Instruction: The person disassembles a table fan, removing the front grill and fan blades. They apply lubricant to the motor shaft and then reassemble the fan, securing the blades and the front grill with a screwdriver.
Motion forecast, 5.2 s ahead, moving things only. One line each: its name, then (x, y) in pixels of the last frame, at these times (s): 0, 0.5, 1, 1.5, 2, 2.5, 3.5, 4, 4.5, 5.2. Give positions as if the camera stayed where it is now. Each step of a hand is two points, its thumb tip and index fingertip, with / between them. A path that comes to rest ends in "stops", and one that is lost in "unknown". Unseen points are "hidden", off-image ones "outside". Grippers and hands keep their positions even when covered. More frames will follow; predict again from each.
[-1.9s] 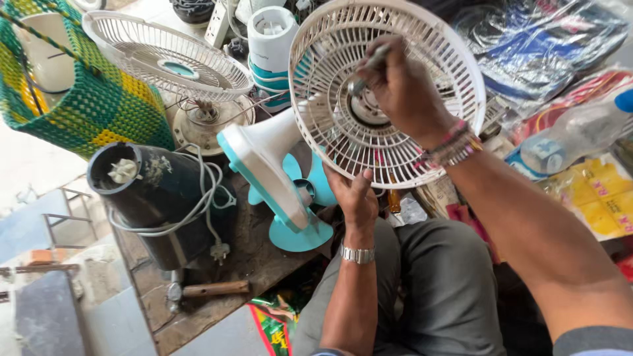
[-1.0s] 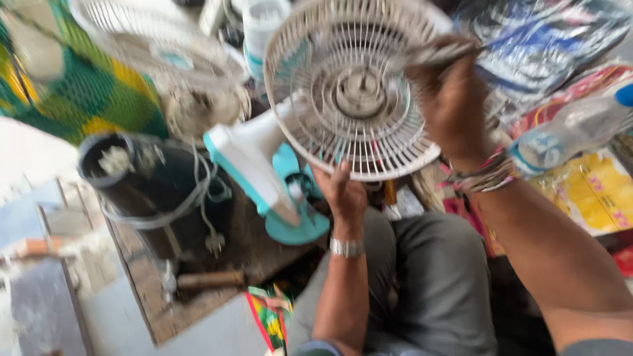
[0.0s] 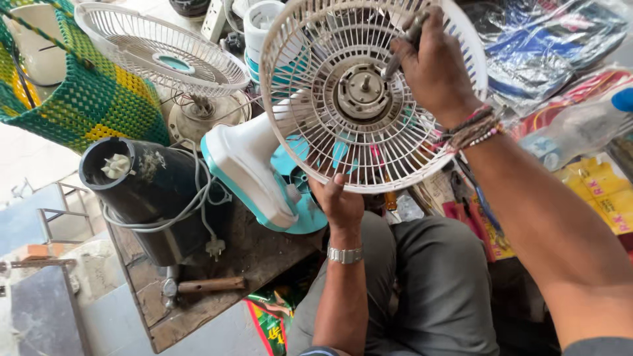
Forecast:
white and teal table fan: (348, 101) (358, 106) (360, 105) (357, 110) (352, 100) (350, 107) (352, 110) (350, 109) (354, 107) (357, 107)
cylindrical metal tool: (405, 44) (372, 29) (397, 24) (364, 75) (415, 81) (427, 68) (398, 57) (357, 85) (398, 51) (376, 81)
left hand: (338, 177)/(321, 142) (348, 179)/(325, 140) (350, 172)/(326, 135) (351, 170)/(326, 135) (345, 166)/(322, 135) (342, 171)/(319, 140) (344, 170)/(321, 140) (345, 169)/(322, 138) (342, 173)/(324, 138) (342, 175)/(323, 138)
right hand: (408, 23)/(423, 18) (371, 19)/(385, 10) (389, 41)/(404, 19) (370, 66)/(383, 51) (391, 91)/(399, 78) (408, 77)/(419, 65) (380, 76)/(392, 61) (347, 81)/(359, 67) (384, 64)/(400, 56) (367, 97)/(394, 83)

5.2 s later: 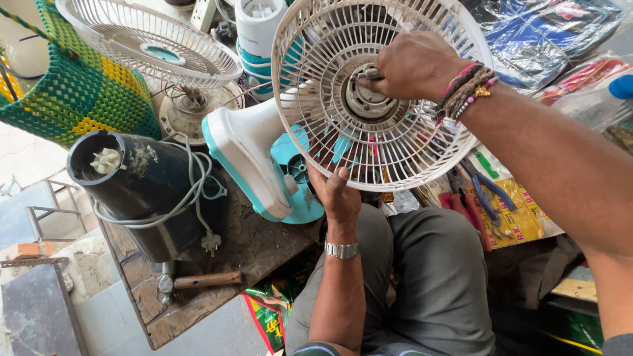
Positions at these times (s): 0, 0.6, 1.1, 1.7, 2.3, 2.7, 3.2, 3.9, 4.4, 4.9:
white and teal table fan: (355, 101) (352, 99) (346, 97) (346, 98) (339, 93) (346, 82) (359, 72) (358, 58) (357, 81) (355, 81)
cylindrical metal tool: (374, 74) (374, 76) (373, 65) (369, 70) (503, 158) (511, 158) (522, 165) (502, 82) hidden hidden
turquoise three-blade fan propeller: (299, 170) (299, 170) (299, 170) (299, 170) (299, 170) (299, 170) (299, 170) (299, 170) (307, 170) (310, 160)
left hand: (341, 171)/(320, 133) (338, 170)/(318, 134) (336, 171)/(317, 135) (335, 174)/(316, 136) (317, 182)/(304, 140) (314, 192)/(308, 148) (336, 177)/(326, 132) (347, 143)/(353, 144) (317, 161)/(305, 154) (276, 206)/(272, 208)
right hand: (365, 91)/(393, 76) (367, 85)/(382, 75) (369, 82)/(381, 72) (362, 84)/(376, 69) (517, 116)/(492, 116) (476, 148)/(490, 112) (484, 163)/(507, 118) (453, 95)/(488, 7) (467, 37)/(479, 57) unknown

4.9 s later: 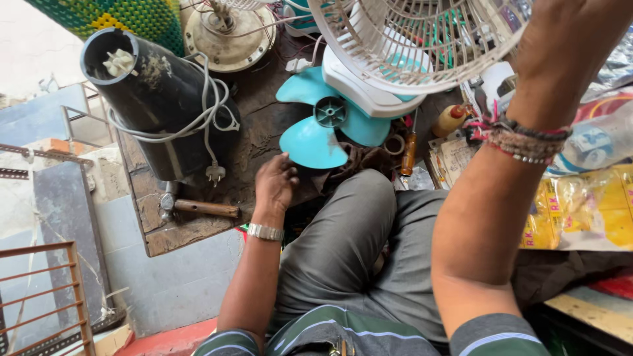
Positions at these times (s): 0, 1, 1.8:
turquoise three-blade fan propeller: (329, 113) (234, 51) (234, 51)
left hand: (286, 153)/(282, 155) (343, 40)/(326, 24) (346, 14)/(354, 46)

